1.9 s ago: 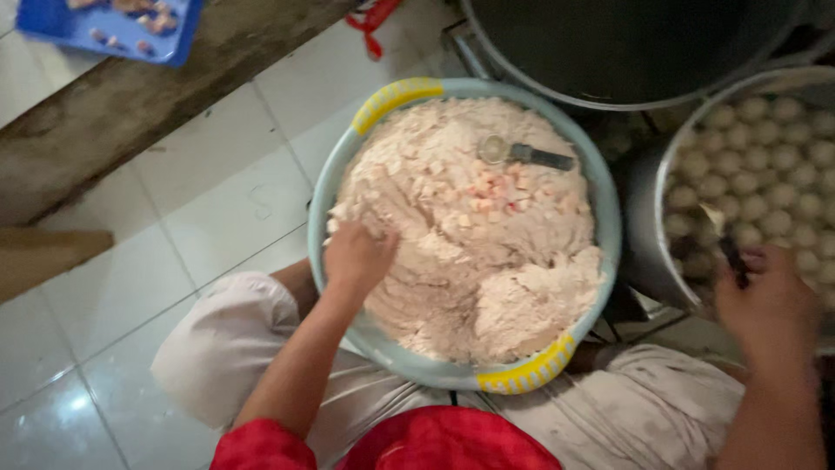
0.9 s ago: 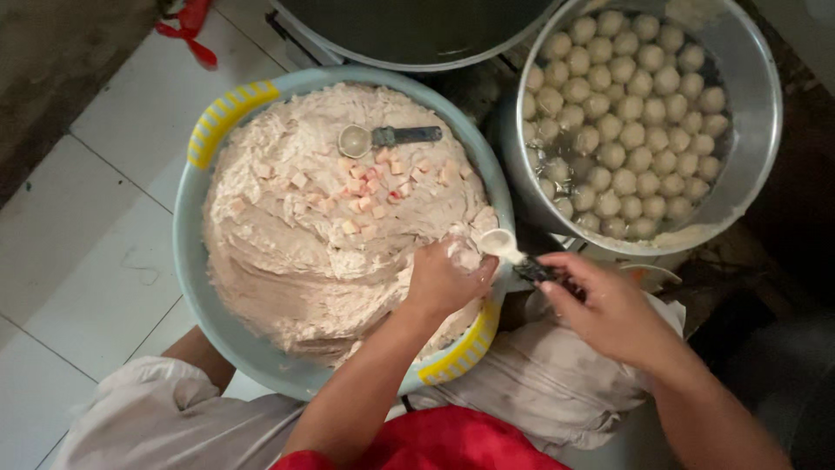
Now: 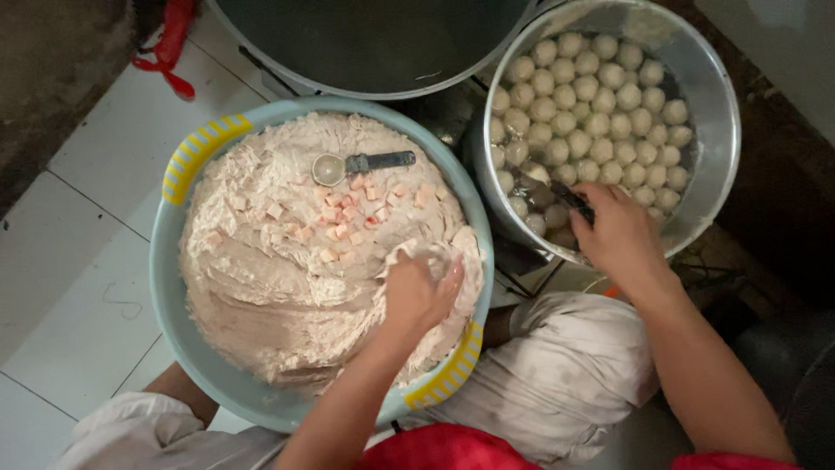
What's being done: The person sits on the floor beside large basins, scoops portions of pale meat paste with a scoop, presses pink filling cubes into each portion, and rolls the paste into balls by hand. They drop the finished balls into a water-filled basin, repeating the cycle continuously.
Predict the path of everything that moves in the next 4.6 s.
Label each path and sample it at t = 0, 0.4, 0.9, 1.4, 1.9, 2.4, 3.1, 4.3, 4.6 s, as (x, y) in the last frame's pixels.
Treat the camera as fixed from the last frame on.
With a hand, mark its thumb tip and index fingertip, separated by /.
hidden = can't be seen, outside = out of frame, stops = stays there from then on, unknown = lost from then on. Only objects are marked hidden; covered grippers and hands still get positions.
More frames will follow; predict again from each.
black-handled scoop: (558, 192) (512, 258) (524, 242) (516, 259) (497, 281) (556, 189) (499, 282) (498, 287) (559, 198)
left hand: (460, 263)/(435, 261) (474, 256)/(461, 247) (466, 262)/(438, 254) (473, 257)/(456, 245) (461, 271)/(445, 262) (471, 266)/(449, 265) (478, 265)/(473, 256) (476, 283)/(449, 261) (461, 282)/(431, 274)
right hand: (575, 214)/(579, 187) (534, 279)/(528, 253) (543, 268)/(532, 232) (536, 279)/(526, 247) (521, 301)/(502, 273) (571, 213)/(572, 182) (521, 306)/(504, 271) (523, 307)/(506, 281) (573, 225)/(568, 192)

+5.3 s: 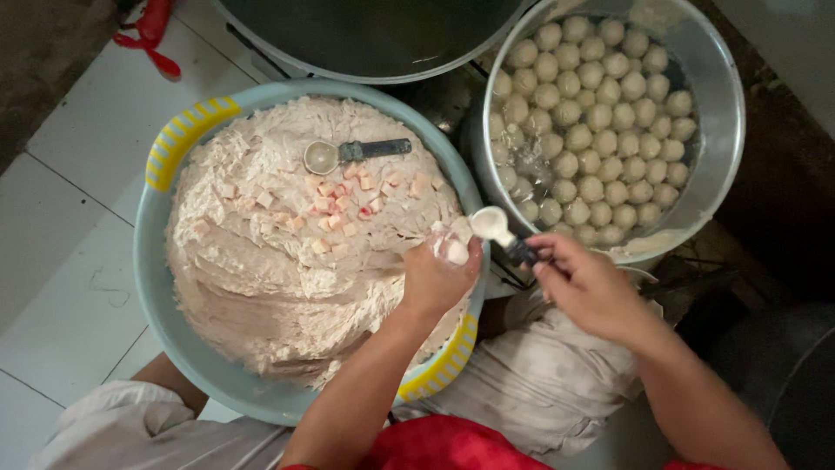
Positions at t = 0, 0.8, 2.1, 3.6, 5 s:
black-handled scoop: (515, 245) (578, 197) (507, 268) (511, 257) (558, 214)
left hand: (475, 242)/(459, 241) (476, 244)/(457, 247) (482, 256)/(467, 254) (486, 242)/(477, 236) (491, 254)/(461, 251)
right hand: (540, 268)/(531, 242) (578, 232)/(576, 194) (526, 294)/(513, 257) (529, 277)/(522, 247) (570, 244)/(561, 199)

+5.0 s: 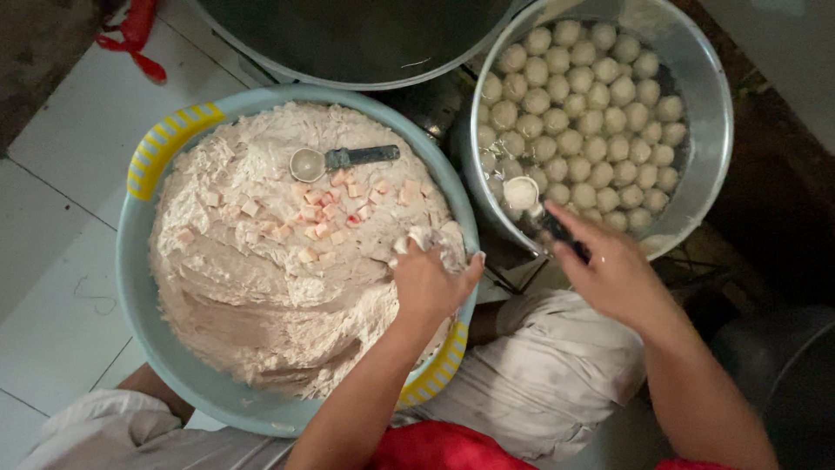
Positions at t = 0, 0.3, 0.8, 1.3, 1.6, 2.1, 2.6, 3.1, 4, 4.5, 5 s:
black-handled scoop: (544, 219) (561, 207) (496, 284) (546, 190) (561, 184) (493, 276) (563, 196) (494, 276) (501, 272) (540, 216) (486, 249)
left hand: (478, 259)/(449, 255) (472, 248)/(456, 253) (481, 267)/(466, 261) (460, 266)/(429, 243) (475, 255)/(455, 251) (480, 258)/(467, 252) (469, 248)/(452, 255) (479, 259)/(466, 252) (476, 261)/(464, 255) (457, 265)/(435, 256) (461, 255)/(467, 269)
right hand: (557, 249)/(547, 205) (564, 240)/(562, 197) (512, 312)/(496, 273) (563, 218)/(556, 179) (573, 212)/(579, 183) (512, 299)/(503, 272) (573, 222)/(573, 189) (512, 300)/(501, 266) (520, 296)/(509, 255) (550, 243)/(548, 205) (505, 272)/(495, 249)

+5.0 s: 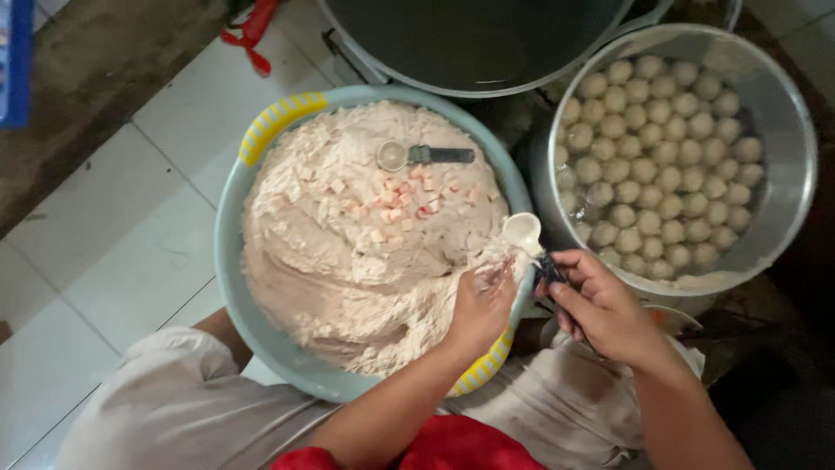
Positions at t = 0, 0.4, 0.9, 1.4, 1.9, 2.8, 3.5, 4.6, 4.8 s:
black-handled scoop: (541, 261) (510, 273) (502, 282) (602, 222) (629, 227) (609, 237) (532, 296) (538, 294) (569, 274)
left hand: (514, 265)/(517, 279) (478, 263)/(482, 271) (455, 275)/(447, 271) (446, 290)/(421, 275) (518, 262)/(503, 264) (511, 271)/(481, 267) (516, 282)/(509, 265) (521, 280)/(510, 269) (517, 272)/(493, 260)
right hand: (558, 286)/(549, 262) (528, 300)/(514, 275) (524, 301)/(513, 275) (616, 250)/(620, 221) (630, 261)/(637, 234) (620, 268)/(622, 231) (556, 322)/(540, 293) (561, 321)/(550, 293) (588, 299)/(577, 271)

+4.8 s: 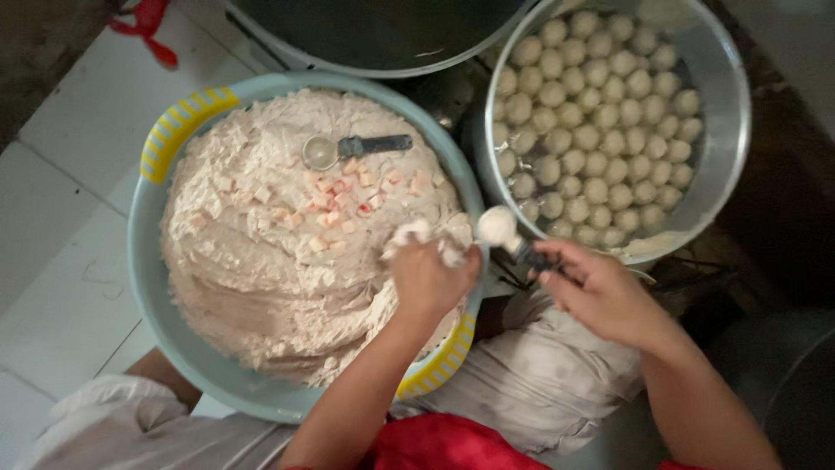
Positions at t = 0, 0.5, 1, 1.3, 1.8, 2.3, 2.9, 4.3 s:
black-handled scoop: (524, 252) (531, 252) (498, 274) (562, 192) (585, 195) (501, 270) (555, 223) (540, 230)
left hand: (474, 255)/(449, 246) (476, 253)/(458, 254) (470, 271)/(448, 255) (464, 281)/(427, 272) (480, 242)/(467, 247) (484, 257)/(470, 249) (481, 242)/(463, 245) (482, 236)/(465, 238)
right hand: (545, 276)/(532, 248) (549, 275)/(539, 244) (522, 294)/(503, 271) (577, 219)/(576, 184) (589, 227)/(596, 201) (525, 296)/(509, 263) (564, 254)/(559, 220) (556, 253)/(552, 233)

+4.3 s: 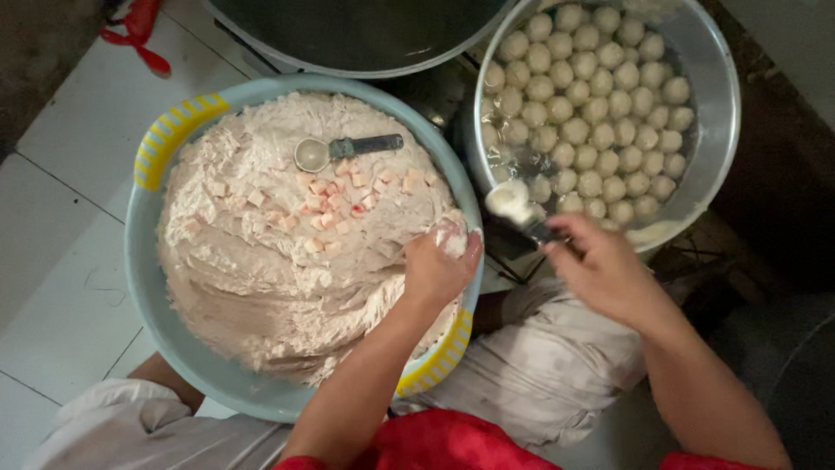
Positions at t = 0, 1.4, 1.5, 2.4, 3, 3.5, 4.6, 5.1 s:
black-handled scoop: (534, 226) (508, 259) (534, 228) (502, 267) (558, 177) (503, 257) (497, 273) (554, 191)
left hand: (476, 233)/(459, 236) (484, 246)/(462, 241) (480, 239)/(451, 241) (483, 256)/(463, 241) (475, 247)/(461, 249) (480, 243)/(468, 241) (480, 255)/(471, 254) (390, 271)/(352, 258)
right hand: (550, 248)/(545, 228) (533, 279)/(518, 250) (549, 253)/(539, 214) (520, 291)/(506, 262) (573, 205)/(578, 173) (523, 282)/(514, 247) (514, 295)/(501, 260) (564, 219)/(562, 183)

